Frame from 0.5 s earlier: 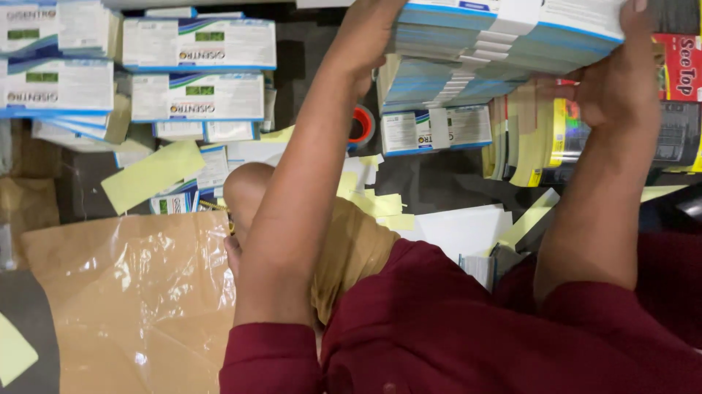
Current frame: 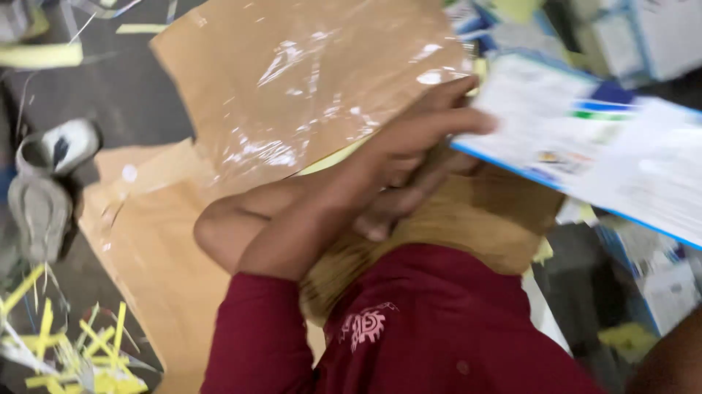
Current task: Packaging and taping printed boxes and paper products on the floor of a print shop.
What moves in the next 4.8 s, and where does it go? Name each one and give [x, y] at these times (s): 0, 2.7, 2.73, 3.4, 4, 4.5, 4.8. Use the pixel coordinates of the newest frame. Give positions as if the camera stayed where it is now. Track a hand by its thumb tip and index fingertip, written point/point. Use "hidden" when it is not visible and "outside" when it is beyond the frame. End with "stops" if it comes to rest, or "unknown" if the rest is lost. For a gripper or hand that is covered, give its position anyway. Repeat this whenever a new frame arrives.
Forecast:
stack of banded blue-and-white printed cartons: [609, 148] [237, 55] [278, 51] [250, 59] [258, 59] [261, 63] [259, 58]
left hand: [496, 124]/[498, 85] [285, 111]/[288, 106] [284, 112]/[287, 106] [230, 68]/[270, 67] [201, 36]/[251, 40] [198, 32]/[238, 29] [226, 71]/[265, 80]

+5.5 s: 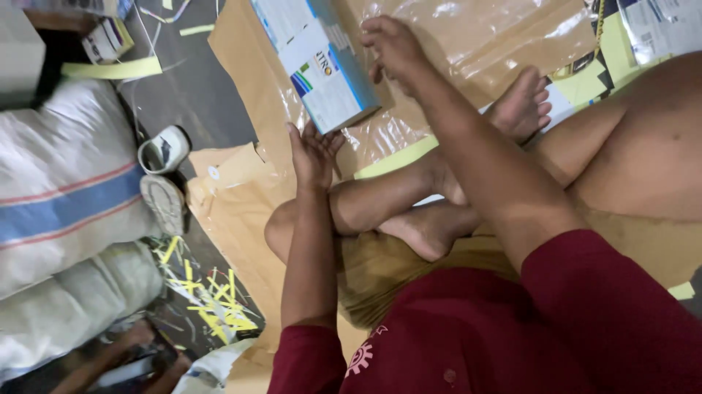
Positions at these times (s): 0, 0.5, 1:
right hand: [371, 39]/[365, 26] [366, 43]/[363, 2] [369, 46]/outside

